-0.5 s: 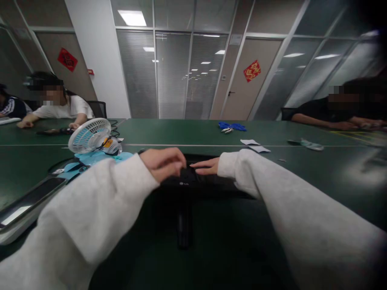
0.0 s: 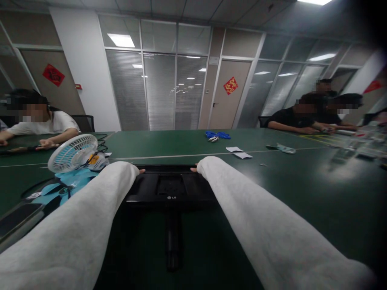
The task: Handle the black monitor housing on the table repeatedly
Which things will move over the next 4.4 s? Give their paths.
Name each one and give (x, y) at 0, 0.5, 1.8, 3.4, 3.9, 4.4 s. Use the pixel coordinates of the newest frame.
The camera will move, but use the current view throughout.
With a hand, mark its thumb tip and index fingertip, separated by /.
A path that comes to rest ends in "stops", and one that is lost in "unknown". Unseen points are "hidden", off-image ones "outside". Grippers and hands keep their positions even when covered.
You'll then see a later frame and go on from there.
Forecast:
black LG monitor housing: (171, 185) (171, 184) (212, 172) hidden hidden (241, 175)

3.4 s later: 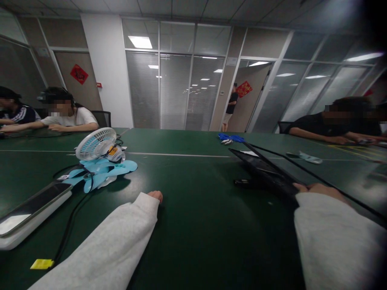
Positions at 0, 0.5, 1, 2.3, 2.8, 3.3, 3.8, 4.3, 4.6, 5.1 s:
black LG monitor housing: hidden hidden (262, 177) (184, 182) (182, 185) (182, 185) (183, 179) (183, 173) stops
left hand: (156, 200)/(159, 203) (159, 201)/(160, 203) (159, 202)/(161, 202) (165, 197)/(168, 192) (165, 199)/(167, 194) (166, 200)/(168, 192) (154, 185)/(156, 178) (159, 190)/(157, 173) (159, 187)/(158, 175) (158, 188)/(165, 184)

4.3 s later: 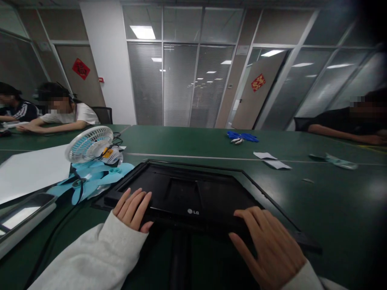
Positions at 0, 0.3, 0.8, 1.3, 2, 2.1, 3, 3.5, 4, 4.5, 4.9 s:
left hand: (152, 223)/(151, 195) (153, 217)/(152, 198) (153, 215)/(162, 210) (153, 217)/(163, 209) (154, 217)/(163, 210) (154, 217)/(163, 210) (156, 219)/(160, 209) (156, 219)/(159, 206) (156, 218)/(160, 206) (158, 218)/(164, 208) (157, 221)/(160, 209)
right hand: (232, 234)/(238, 217) (231, 228)/(234, 215) (228, 226)/(229, 211) (226, 224)/(226, 209) (229, 224)/(227, 209) (229, 225)/(226, 210) (228, 223)/(223, 207) (226, 223)/(220, 207) (228, 223)/(221, 206) (229, 223)/(222, 207) (226, 224)/(218, 208)

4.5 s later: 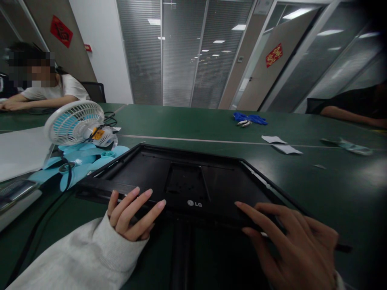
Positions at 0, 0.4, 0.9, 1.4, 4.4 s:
left hand: (154, 218)/(162, 205) (153, 222)/(157, 205) (152, 223)/(157, 209) (149, 218)/(153, 202) unknown
right hand: (250, 224)/(241, 204) (246, 226)/(237, 206) (245, 233)/(233, 211) (241, 233)/(231, 212) (196, 198)/(191, 181)

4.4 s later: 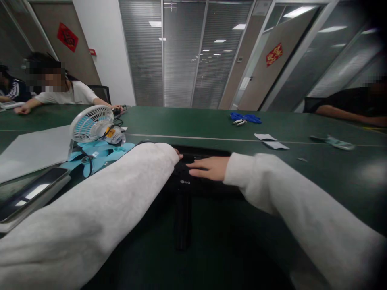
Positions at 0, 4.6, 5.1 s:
black LG monitor housing: (186, 168) (280, 169) (234, 168)
right hand: (189, 174)/(187, 165) (272, 179)/(275, 171) (232, 185)/(226, 172)

